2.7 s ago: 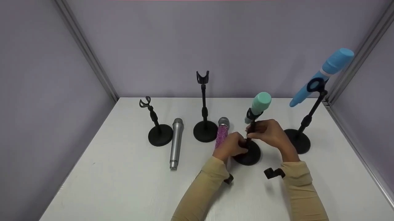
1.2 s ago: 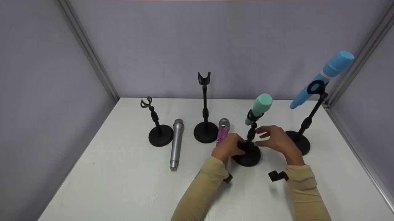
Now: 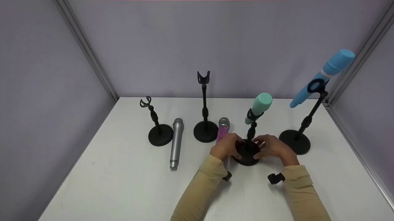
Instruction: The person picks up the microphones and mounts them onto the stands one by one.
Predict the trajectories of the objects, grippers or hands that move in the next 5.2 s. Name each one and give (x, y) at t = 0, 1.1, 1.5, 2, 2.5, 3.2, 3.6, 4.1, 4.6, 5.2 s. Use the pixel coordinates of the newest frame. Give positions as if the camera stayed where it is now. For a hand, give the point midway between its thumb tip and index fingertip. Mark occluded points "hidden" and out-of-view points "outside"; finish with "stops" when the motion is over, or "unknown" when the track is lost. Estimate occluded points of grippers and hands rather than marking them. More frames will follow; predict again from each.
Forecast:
black stand with mint green microphone: (252, 131) (253, 129) (254, 128) (255, 127) (255, 125) (256, 123) (256, 120) (261, 115) stops
left hand: (242, 152) (244, 150) (244, 148) (245, 147) (246, 146) (245, 144) (247, 141) (250, 136) stops
right hand: (253, 150) (254, 146) (255, 145) (255, 143) (255, 142) (256, 140) (257, 136) (261, 132) stops

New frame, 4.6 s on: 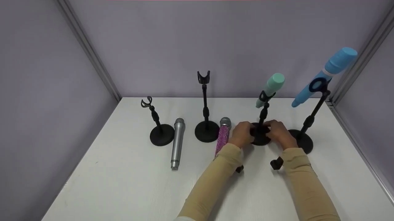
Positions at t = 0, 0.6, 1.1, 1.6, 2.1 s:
left hand: (253, 134) (252, 135) (251, 135) (231, 137) (213, 135)
right hand: (264, 129) (264, 129) (263, 132) (257, 133) (250, 132)

